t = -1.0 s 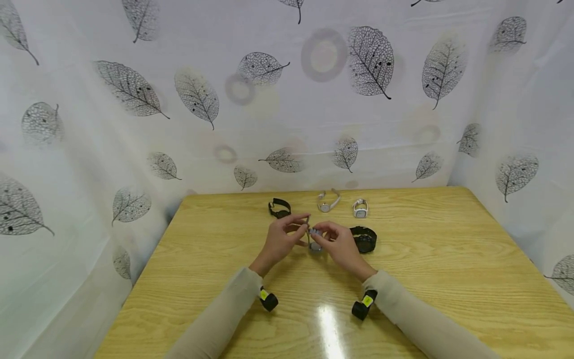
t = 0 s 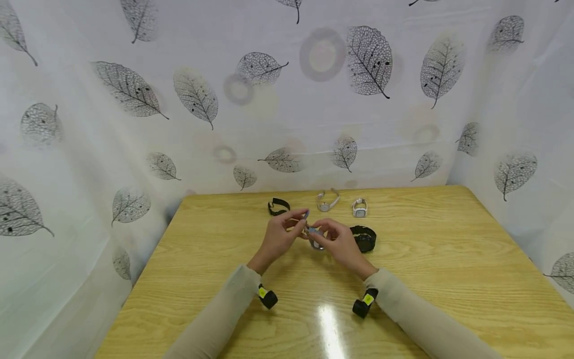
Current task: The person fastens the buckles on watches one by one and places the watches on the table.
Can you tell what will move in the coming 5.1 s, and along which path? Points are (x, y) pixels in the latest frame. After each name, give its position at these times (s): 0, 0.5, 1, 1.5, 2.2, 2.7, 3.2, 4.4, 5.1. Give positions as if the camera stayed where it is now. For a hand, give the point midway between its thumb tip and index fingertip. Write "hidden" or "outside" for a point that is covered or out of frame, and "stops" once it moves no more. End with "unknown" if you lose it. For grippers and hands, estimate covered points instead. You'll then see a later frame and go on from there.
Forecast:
left hand: (307, 217) (308, 218) (309, 227) (308, 231) (309, 227) (308, 231) stops

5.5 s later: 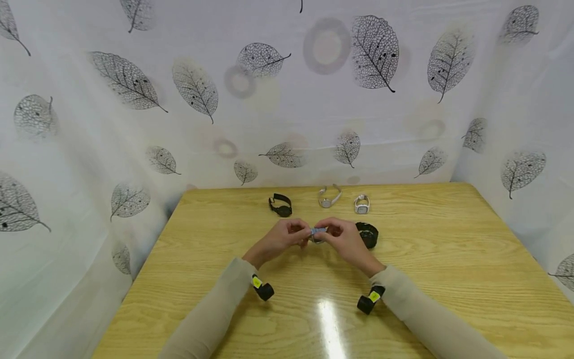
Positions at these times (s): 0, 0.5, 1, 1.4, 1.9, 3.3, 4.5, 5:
gray-blue strap watch: (318, 234) (318, 234) (318, 231) (319, 231) (318, 229) (312, 221) (310, 229) (309, 231)
left hand: (311, 234) (310, 235) (309, 227) (309, 229) (308, 225) (305, 222) (305, 230) (306, 234)
right hand: (314, 233) (314, 233) (316, 225) (319, 224) (317, 226) (316, 222) (313, 229) (313, 231)

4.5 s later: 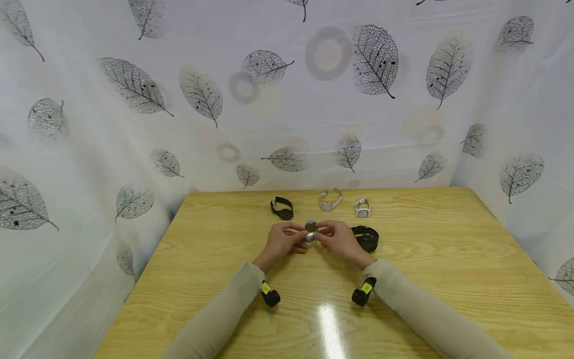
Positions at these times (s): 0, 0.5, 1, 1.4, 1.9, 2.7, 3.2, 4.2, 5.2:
left hand: (306, 233) (308, 236) (307, 232) (307, 234) (306, 235) (282, 212) (266, 201) (274, 201) (277, 204)
right hand: (314, 231) (314, 233) (314, 235) (314, 235) (313, 235) (308, 216) (294, 201) (287, 201) (286, 204)

